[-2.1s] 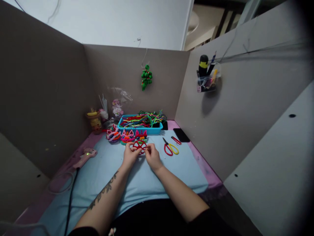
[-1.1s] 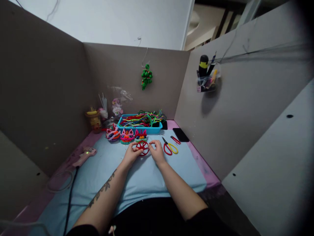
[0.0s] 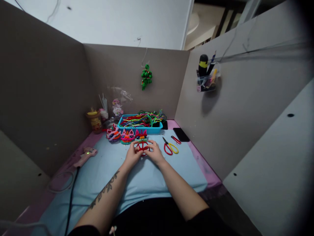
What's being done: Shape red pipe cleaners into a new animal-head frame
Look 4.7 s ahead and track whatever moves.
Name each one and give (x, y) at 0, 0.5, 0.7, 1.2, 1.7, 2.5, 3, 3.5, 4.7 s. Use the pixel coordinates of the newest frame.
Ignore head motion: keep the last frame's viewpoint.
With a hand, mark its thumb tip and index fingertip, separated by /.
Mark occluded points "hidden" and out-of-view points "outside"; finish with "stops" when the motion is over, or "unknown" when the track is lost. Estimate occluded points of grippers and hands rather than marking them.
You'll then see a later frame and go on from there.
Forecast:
left hand: (144, 151)/(140, 143) (140, 146)/(135, 140) (143, 149)/(137, 140) (143, 149)/(139, 140) (144, 149)/(138, 140) (144, 148)/(138, 140) (145, 149)/(140, 141) (146, 150)/(140, 144) (144, 148)/(138, 144)
right hand: (145, 151)/(145, 148) (148, 145)/(148, 142) (148, 146)/(148, 141) (148, 146)/(148, 141) (145, 149)/(145, 148) (146, 146)/(146, 148) (146, 146)/(146, 148) (148, 144)/(148, 148) (146, 148)/(144, 148)

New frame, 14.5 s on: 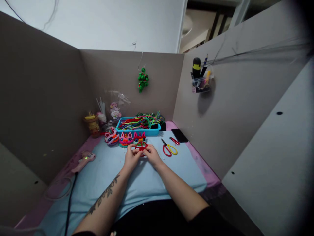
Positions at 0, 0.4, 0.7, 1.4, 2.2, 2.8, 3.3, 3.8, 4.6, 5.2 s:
left hand: (143, 151)/(136, 147) (143, 152)/(137, 147) (143, 152)/(137, 145) (142, 151)/(137, 145) (142, 150)/(136, 146) (142, 150)/(136, 147) (141, 150)/(136, 147) (143, 151)/(137, 147) (143, 150)/(139, 149) (142, 150)/(141, 151)

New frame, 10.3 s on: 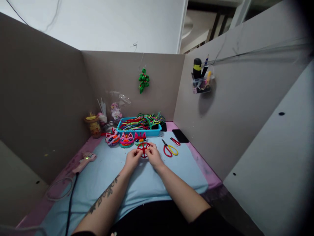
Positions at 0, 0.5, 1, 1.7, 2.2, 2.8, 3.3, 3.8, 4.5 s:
red pipe cleaner frame: (144, 150) (145, 150) (142, 152) (141, 157) (143, 160) (143, 152) (142, 151) (141, 149) (144, 147)
left hand: (143, 151)/(142, 154) (143, 150)/(142, 152) (138, 147)/(141, 147) (139, 151)/(137, 156) (141, 152)/(139, 157) (138, 147)/(142, 148) (137, 147)/(139, 147) (137, 147)/(137, 147) (136, 146)/(134, 142)
right hand: (146, 150)/(146, 153) (149, 145)/(148, 149) (148, 146)/(146, 149) (145, 150)/(146, 154) (144, 152)/(145, 156) (148, 146)/(148, 150) (147, 147)/(148, 150) (147, 149)/(149, 147) (148, 148)/(147, 149)

